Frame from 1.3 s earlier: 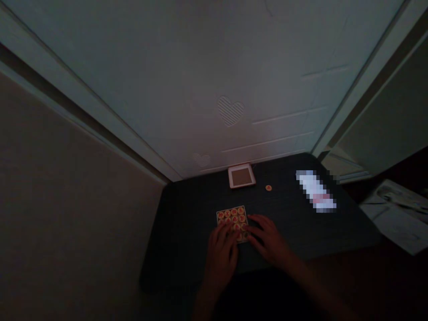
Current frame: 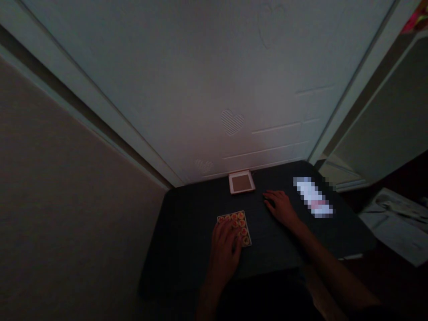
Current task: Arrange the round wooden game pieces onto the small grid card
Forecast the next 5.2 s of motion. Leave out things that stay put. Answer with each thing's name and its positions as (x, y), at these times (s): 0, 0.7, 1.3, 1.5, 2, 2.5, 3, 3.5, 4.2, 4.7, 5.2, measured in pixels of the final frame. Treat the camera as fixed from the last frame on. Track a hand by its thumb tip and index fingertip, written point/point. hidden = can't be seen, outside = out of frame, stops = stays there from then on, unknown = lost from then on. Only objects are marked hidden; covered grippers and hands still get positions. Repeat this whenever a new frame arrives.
small square grid card: (234, 230) (234, 230) (234, 230) (234, 230) (234, 230) (234, 230) (235, 231) (245, 223) (249, 217) stops
round wooden game piece: (268, 202) (269, 215) (263, 224) (259, 230) (257, 232) (261, 226) (267, 224) (268, 223) (268, 222) (262, 222) (262, 224)
left hand: (238, 239)/(241, 230) (242, 235)/(244, 230) (246, 231)/(246, 224) (258, 230)/(257, 228) (255, 228)/(254, 229) (237, 231)/(237, 228) (229, 250)/(219, 229) (242, 242)/(231, 223) (249, 236)/(237, 217) stops
right hand: (266, 202)/(263, 197) (270, 219)/(266, 213) (266, 230)/(262, 221) (262, 237)/(256, 226) (259, 238)/(254, 229) (263, 230)/(259, 227) (268, 227)/(265, 225) (268, 225)/(266, 224) (269, 223)/(267, 221) (264, 223)/(261, 223) (265, 224)/(264, 224)

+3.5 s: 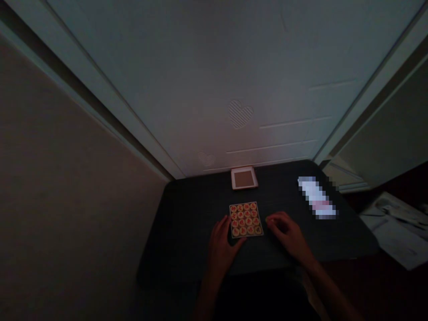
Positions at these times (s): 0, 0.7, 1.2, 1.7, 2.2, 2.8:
left hand: (241, 237)/(231, 218) (249, 232)/(238, 213) stops

